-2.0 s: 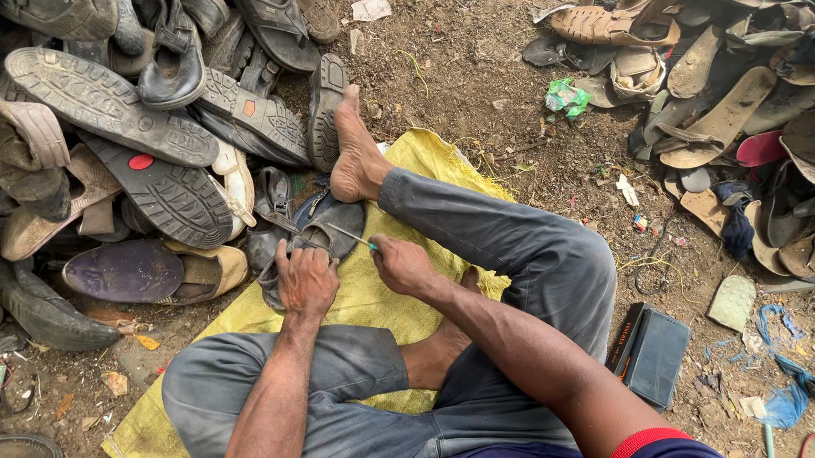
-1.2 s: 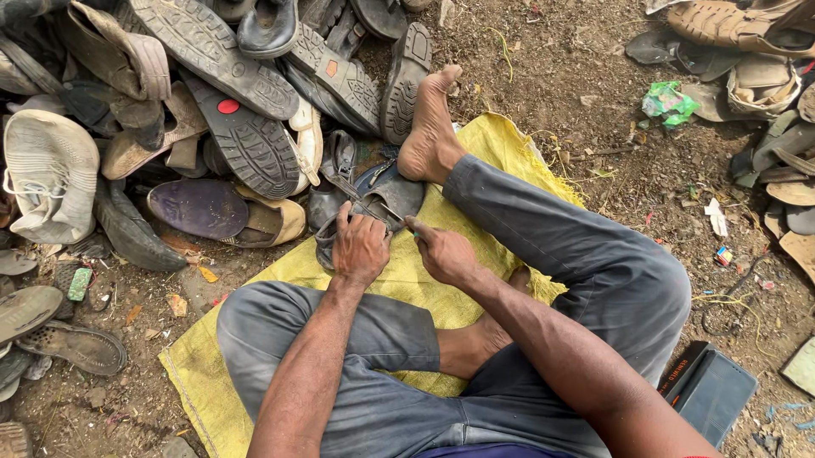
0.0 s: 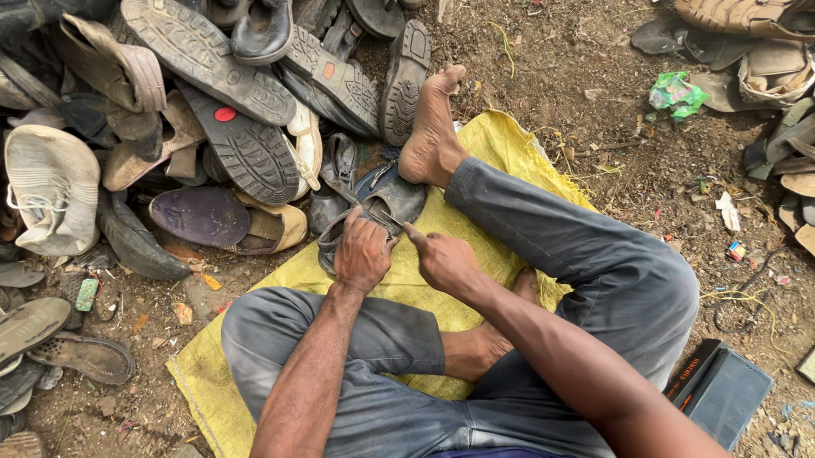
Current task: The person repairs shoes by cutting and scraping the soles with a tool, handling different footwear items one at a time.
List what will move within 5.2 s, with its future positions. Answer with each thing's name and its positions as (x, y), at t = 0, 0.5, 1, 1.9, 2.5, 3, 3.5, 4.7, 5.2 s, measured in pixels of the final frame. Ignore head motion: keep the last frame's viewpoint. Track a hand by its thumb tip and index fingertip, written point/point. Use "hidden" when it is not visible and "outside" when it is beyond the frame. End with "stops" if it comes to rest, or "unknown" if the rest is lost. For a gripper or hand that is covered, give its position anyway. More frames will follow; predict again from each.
knife with teal handle: (396, 221) (403, 231) (407, 241) (390, 253) (391, 293) (431, 277) (446, 290) (431, 289) (463, 314)
dark grey sandal (sole): (381, 214) (386, 213) (389, 213) (388, 214) (392, 224) (411, 229) (431, 232) (442, 234) (424, 250)
left hand: (391, 239)/(384, 238) (398, 235)/(380, 238) (397, 232)/(380, 239) (394, 234)/(381, 236) (396, 251)/(388, 244) (428, 265)/(416, 264) (454, 254)/(437, 263) (438, 222)/(446, 221) (459, 293)/(455, 290)
right hand: (426, 249)/(407, 222) (427, 252)/(412, 236) (413, 249)/(412, 251) (381, 258)/(380, 269) (390, 300)/(387, 308) (426, 275)/(423, 288) (447, 297)/(447, 309) (425, 303)/(423, 321) (455, 310)/(449, 321)

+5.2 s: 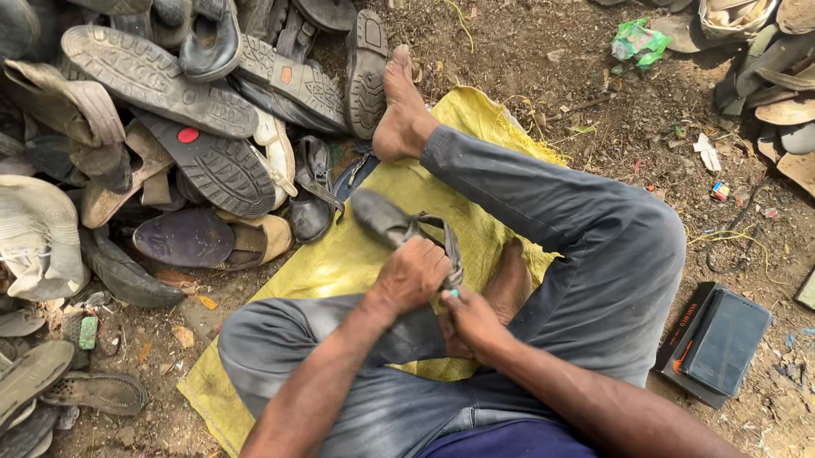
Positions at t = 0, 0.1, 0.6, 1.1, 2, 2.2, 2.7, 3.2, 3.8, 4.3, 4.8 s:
knife with teal handle: (452, 291) (454, 276) (426, 222) (413, 244) (410, 215) (414, 234) (397, 258) (405, 242) (428, 214) (428, 196) (425, 209)
dark grey sandal (sole): (401, 235) (382, 232) (358, 212) (357, 210) (370, 230) (373, 224) (367, 221) (378, 222) (394, 211) (400, 197) (398, 196)
left hand: (442, 272)/(438, 269) (446, 266)/(438, 261) (412, 201)/(401, 212) (397, 185)/(393, 202) (402, 201)/(392, 212) (397, 199)/(389, 213) (368, 190)/(363, 205) (390, 248)/(376, 232) (409, 223)/(401, 219) (411, 219)/(397, 221) (406, 219)/(395, 223)
right hand: (444, 289)/(440, 300) (446, 276)/(440, 286) (416, 225)/(424, 231) (415, 253)/(418, 243) (407, 220)/(415, 235) (409, 241)/(414, 254) (396, 272)/(405, 284) (418, 254)/(422, 252) (431, 219)/(432, 219) (432, 200)/(434, 202) (428, 213)/(429, 213)

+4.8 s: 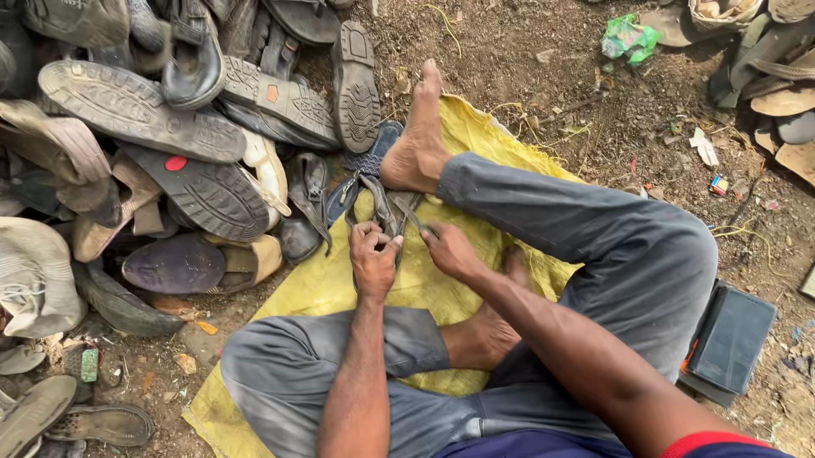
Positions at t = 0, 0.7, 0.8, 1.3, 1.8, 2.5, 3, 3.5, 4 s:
knife with teal handle: (419, 226) (420, 264) (413, 257) (398, 281) (396, 327) (382, 227) (376, 268) (349, 269) (397, 235)
dark grey sandal (sole): (391, 219) (400, 217) (400, 222) (397, 235) (374, 245) stops
dark grey sandal upper with straps: hidden hidden hidden hidden (371, 230) (337, 217) (318, 236) (300, 257) (207, 313)
left hand: (400, 239)/(390, 244) (400, 240)/(388, 245) (399, 239)/(387, 243) (386, 236)/(382, 242) (358, 227)/(362, 217) (363, 246)/(345, 253) (338, 251)/(319, 261) (312, 267)/(306, 276) (285, 270)/(269, 277)
right hand: (423, 231)/(424, 230) (428, 278)/(429, 275) (416, 265)/(421, 269) (395, 288)/(406, 290) (392, 334)/(398, 339) (396, 246)/(379, 220) (378, 270)/(370, 261) (352, 279)/(349, 273) (406, 252)/(402, 227)

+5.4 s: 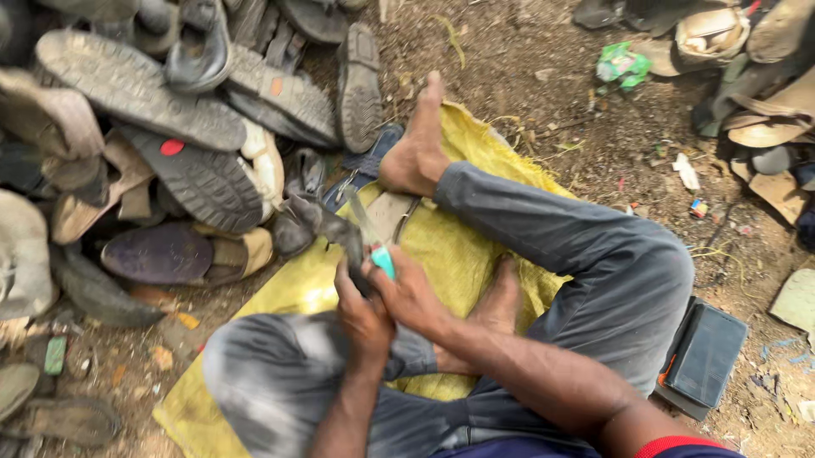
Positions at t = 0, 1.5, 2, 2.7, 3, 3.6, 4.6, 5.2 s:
knife with teal handle: (373, 244) (446, 185) (428, 210) (429, 194) (422, 224) (394, 230) (389, 225) (380, 269)
dark grey sandal (sole): (387, 216) outside outside hidden hidden hidden hidden hidden
purple and tan loafer: (185, 254) (185, 254) (170, 262) (337, 219) (346, 232) (356, 214) (367, 195) (372, 189)
left hand: (372, 269)/(345, 255) outside (217, 218)/(229, 238) (356, 261)/(355, 265) (352, 265)/(351, 265) (368, 242)/(364, 238) (369, 226)/(370, 230) (364, 212)/(362, 213)
right hand: (365, 267)/(368, 256) (439, 216)/(443, 209) (423, 233)/(435, 240) (434, 210)/(439, 227) (434, 240)/(434, 231) (420, 256)/(418, 243) (395, 234)/(402, 235) (383, 267)/(388, 261)

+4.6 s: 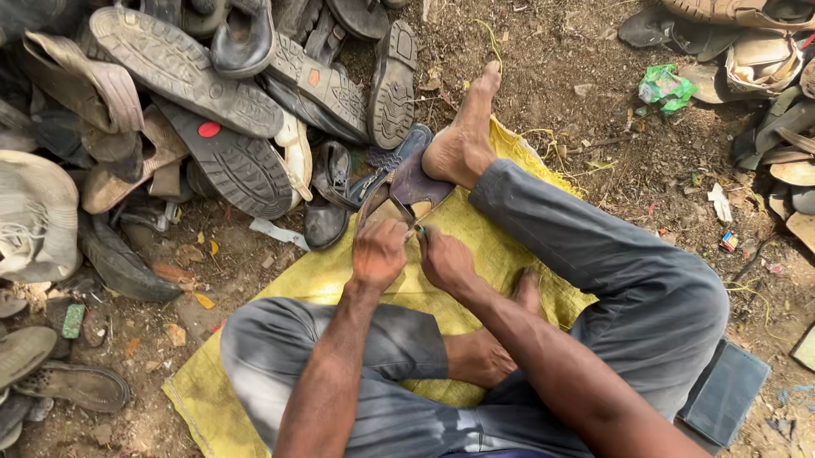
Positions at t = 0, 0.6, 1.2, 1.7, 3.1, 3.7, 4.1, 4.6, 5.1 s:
knife with teal handle: (419, 232) (407, 275) (395, 282) (466, 304) (444, 314) (478, 315) (478, 248) (462, 242) (441, 261)
purple and tan loafer: (405, 201) (413, 198) (418, 203) (463, 223) (463, 222) (467, 237) (406, 250) (380, 242) (381, 239)
left hand: (400, 231)/(401, 235) (400, 218)/(397, 218) (393, 239)/(399, 229) (467, 266)/(464, 266) (475, 256)/(469, 243) (458, 279)/(455, 279) (449, 260)/(450, 252) (433, 223)/(423, 231) (424, 221)/(426, 226)
right hand: (424, 242)/(431, 242) (411, 274)/(415, 268) (397, 290)/(402, 308) (463, 281)/(451, 289) (447, 286)/(437, 290) (478, 309)/(473, 325) (490, 257)/(480, 265) (469, 247)/(472, 258) (444, 271)/(451, 279)

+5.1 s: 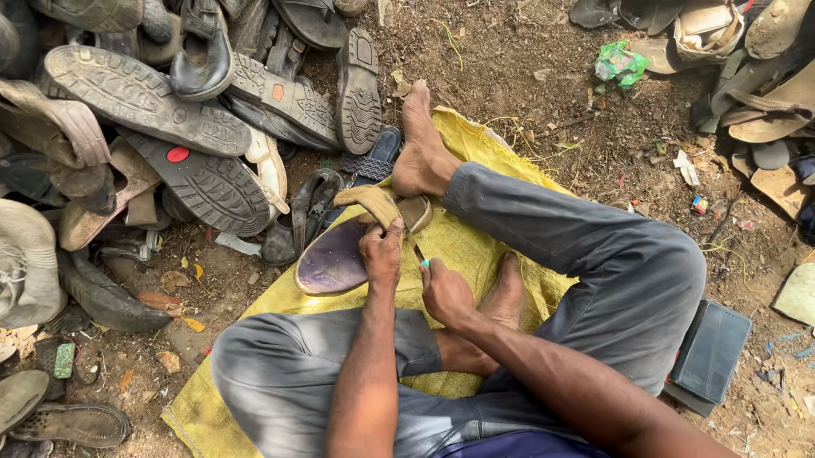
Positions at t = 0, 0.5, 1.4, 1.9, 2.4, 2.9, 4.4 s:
knife with teal handle: (420, 257) (405, 261) (430, 248) (420, 252) (408, 267) (389, 311) (434, 283)
purple and tan loafer: (357, 242) (361, 246) (375, 231) (376, 230) (381, 231) (388, 226) (426, 234)
left hand: (398, 219)/(401, 225) (365, 220)/(375, 214) (410, 235)/(404, 226) (402, 223)/(399, 215) (393, 216)/(391, 212) (403, 245)/(371, 237) (419, 228)/(428, 249)
right hand: (423, 266)/(432, 274) (409, 270)/(418, 276) (434, 254)/(440, 262) (423, 264)/(431, 272) (410, 283)/(416, 286) (396, 324)/(403, 336) (424, 295)/(421, 307)

